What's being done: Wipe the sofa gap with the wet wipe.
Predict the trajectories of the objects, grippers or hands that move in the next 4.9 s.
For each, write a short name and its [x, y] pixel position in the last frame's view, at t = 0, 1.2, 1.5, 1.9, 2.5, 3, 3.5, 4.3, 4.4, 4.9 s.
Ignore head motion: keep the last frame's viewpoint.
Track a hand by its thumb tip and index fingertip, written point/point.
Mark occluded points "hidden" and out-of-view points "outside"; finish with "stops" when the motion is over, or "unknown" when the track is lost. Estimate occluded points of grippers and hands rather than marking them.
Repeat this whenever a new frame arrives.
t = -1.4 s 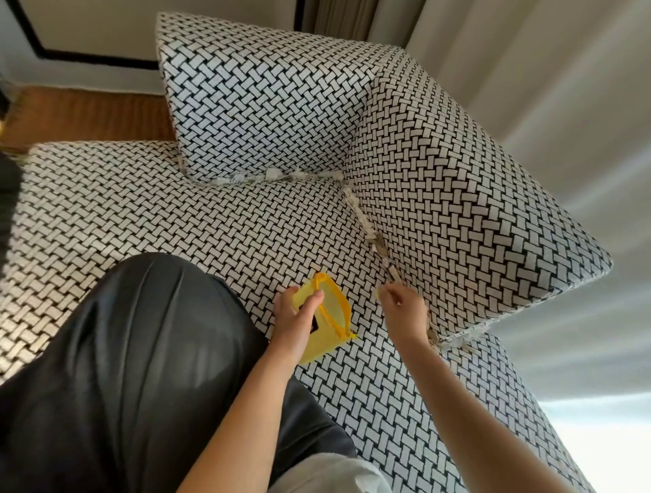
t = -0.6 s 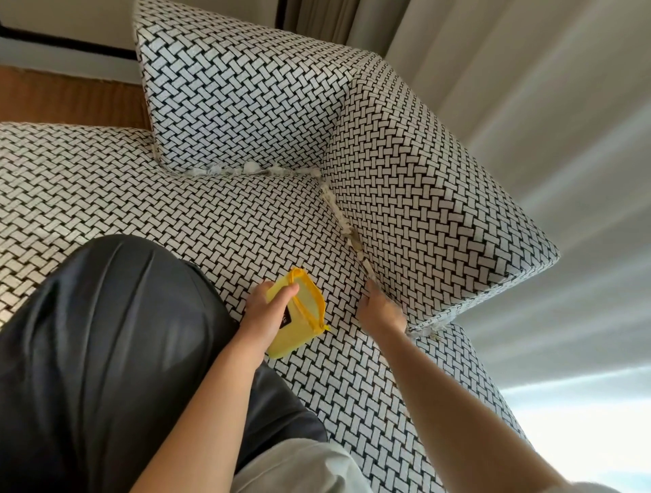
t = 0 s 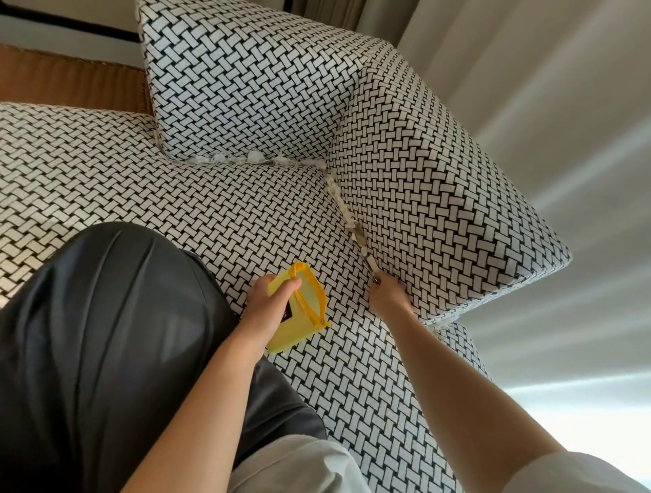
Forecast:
right hand: [376, 290]/[374, 275] [378, 279]/[374, 282] [351, 261]/[347, 274] [362, 291]/[357, 287] [379, 296]/[384, 286] [380, 296]/[380, 286] [378, 289]/[375, 292] [375, 279]/[373, 292] [358, 277]/[353, 288] [383, 321]/[384, 306]

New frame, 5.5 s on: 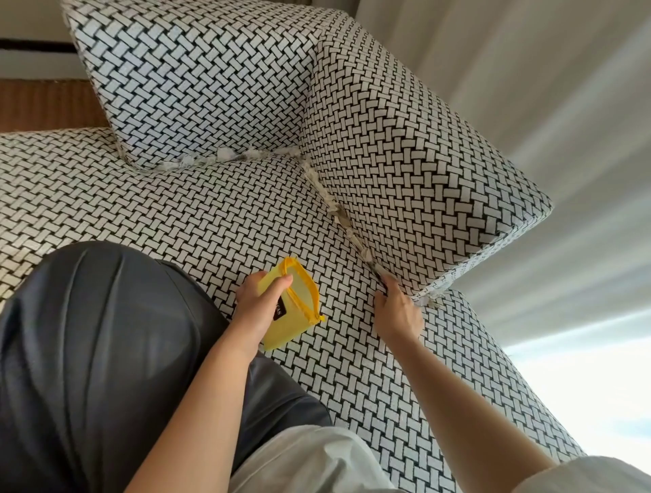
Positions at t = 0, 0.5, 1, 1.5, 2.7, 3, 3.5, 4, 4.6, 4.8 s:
yellow zip pouch: [289, 304] [290, 305] [290, 304] [290, 304] [289, 305] [289, 306] [289, 306] [290, 308] [296, 311] [297, 318]
small pale coin-like piece: hidden hidden hidden hidden hidden hidden hidden hidden [334, 283] [312, 291]
left hand: [286, 273]/[271, 271] [288, 272]/[267, 267] [288, 274]/[270, 268] [289, 274]/[274, 272] [288, 275]/[271, 270] [292, 275]/[275, 272] [293, 276]/[278, 272] [297, 277]/[281, 274] [303, 279]/[291, 278] [309, 288]/[301, 288]
right hand: [380, 287]/[385, 265] [382, 285]/[382, 277] [380, 276]/[381, 273] [319, 271]/[313, 278] [398, 296]/[395, 300] [394, 290]/[395, 286] [390, 287]/[387, 280] [386, 275]/[387, 278] [338, 276]/[330, 284] [312, 296]/[312, 302]

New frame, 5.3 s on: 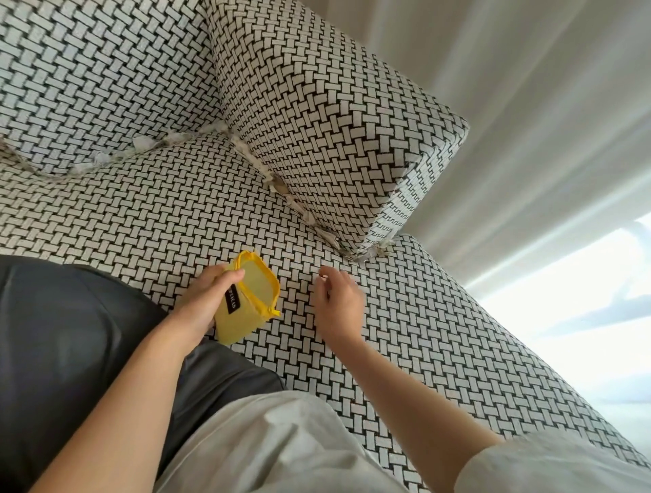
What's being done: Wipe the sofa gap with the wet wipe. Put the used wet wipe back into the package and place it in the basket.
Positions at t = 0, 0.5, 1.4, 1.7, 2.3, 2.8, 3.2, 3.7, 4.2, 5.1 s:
yellow zip pouch: [245, 298] [244, 297] [245, 299] [245, 298] [246, 299] [244, 300] [244, 301] [232, 298] [234, 289] [213, 264]
small pale coin-like piece: hidden hidden hidden hidden hidden [340, 259] [302, 281] [234, 265] hidden hidden
left hand: [243, 270]/[246, 269] [244, 269]/[246, 273] [244, 269]/[245, 267] [246, 269]/[244, 265] [247, 271]/[244, 265] [247, 271]/[246, 267] [245, 270]/[242, 270] [226, 257]/[229, 273] [216, 256]/[222, 269] [193, 247]/[198, 258]
right hand: [321, 277]/[317, 271] [352, 261]/[369, 253] [349, 254]/[352, 260] [350, 255]/[351, 258] [346, 250]/[349, 261] [352, 255]/[349, 263] [310, 272]/[310, 283] [242, 258]/[245, 275] [234, 230]/[234, 243] [243, 227]/[251, 236]

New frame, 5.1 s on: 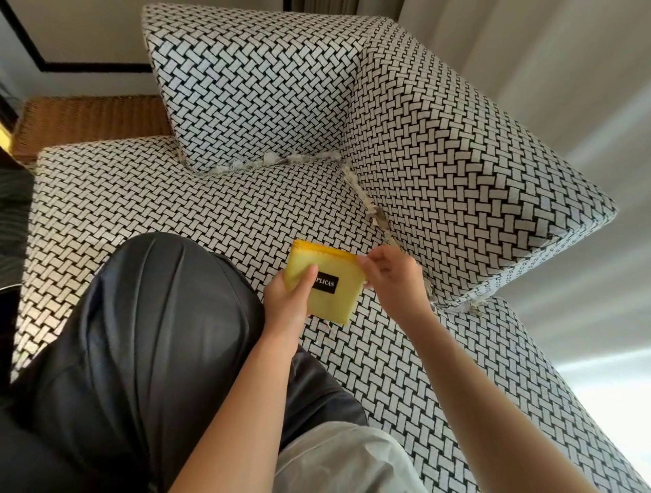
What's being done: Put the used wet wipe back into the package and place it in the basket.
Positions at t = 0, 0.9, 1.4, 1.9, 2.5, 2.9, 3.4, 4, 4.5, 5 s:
yellow zip pouch: [324, 283] [324, 298] [321, 305] [321, 306] [318, 301] [310, 284] [245, 176] [22, 77] [31, 86] [64, 120]
left hand: [312, 263]/[312, 274] [344, 271]/[331, 272] [331, 264]/[322, 274] [335, 272]/[324, 281] [331, 260]/[325, 262] [272, 243]/[263, 256] [194, 136]/[215, 150] outside outside [36, 129]/[34, 126]
right hand: [360, 256]/[364, 265] [338, 281]/[330, 273] [339, 289]/[330, 278] [335, 286]/[327, 280] [327, 281]/[326, 288] [343, 261]/[338, 267] [281, 124]/[269, 144] [3, 61]/[17, 64] [27, 93]/[35, 87] [64, 117]/[59, 112]

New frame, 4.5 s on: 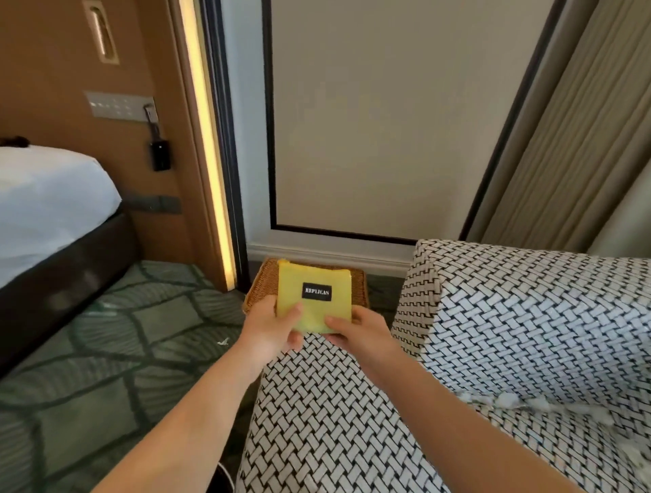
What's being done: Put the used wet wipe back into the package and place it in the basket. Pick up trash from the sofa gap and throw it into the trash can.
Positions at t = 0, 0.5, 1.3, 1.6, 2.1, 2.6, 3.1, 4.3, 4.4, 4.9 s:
yellow zip pouch: [314, 297] [295, 293] [313, 295] stops
crumpled white tissue scraps: hidden hidden hidden hidden hidden [465, 401] [465, 401] [465, 401] [465, 401] [445, 399]
left hand: [303, 302]/[302, 303] [277, 301]/[276, 297] [299, 295]/[296, 293] [304, 293]/[302, 294] [306, 343]/[301, 323] [328, 446]/[327, 422] [389, 480]/[391, 454] [394, 360]/[385, 349] [398, 371]/[385, 356] [407, 388]/[401, 376]
right hand: [325, 319]/[327, 309] [302, 296]/[301, 294] [322, 297]/[320, 296] [319, 298]/[324, 292] [329, 335]/[333, 321] [411, 464]/[409, 421] outside/[460, 475] [434, 394]/[442, 394] [436, 393]/[441, 395] [432, 391]/[435, 398]

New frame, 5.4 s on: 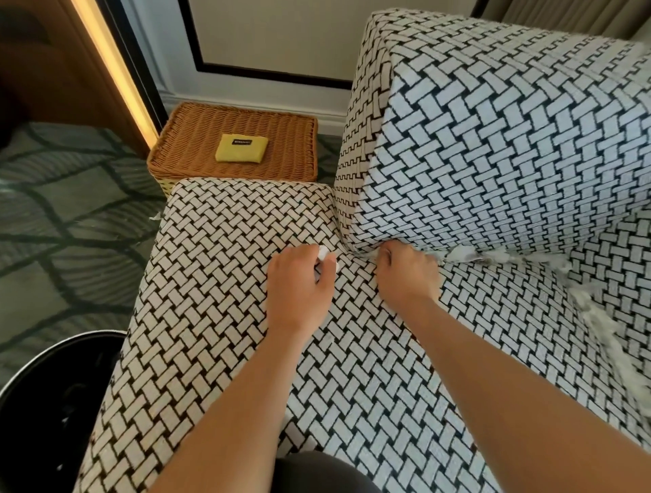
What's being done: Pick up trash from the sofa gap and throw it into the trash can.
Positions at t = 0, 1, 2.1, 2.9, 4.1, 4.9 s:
small white paper scrap: [323, 253] [325, 252] [54, 423] hidden hidden hidden
crumpled white tissue scraps: [386, 252] [386, 246] [175, 356] [80, 431] stops
left hand: [332, 251]/[329, 270] [333, 250]/[325, 272] [50, 392]/[39, 445] [0, 428]/[10, 449] [377, 265]/[346, 245] [387, 248]/[364, 261]
right hand: [385, 245]/[381, 256] [393, 239]/[387, 251] [102, 383]/[105, 384] [85, 381]/[114, 384] [410, 277]/[438, 255] [404, 249]/[418, 265]

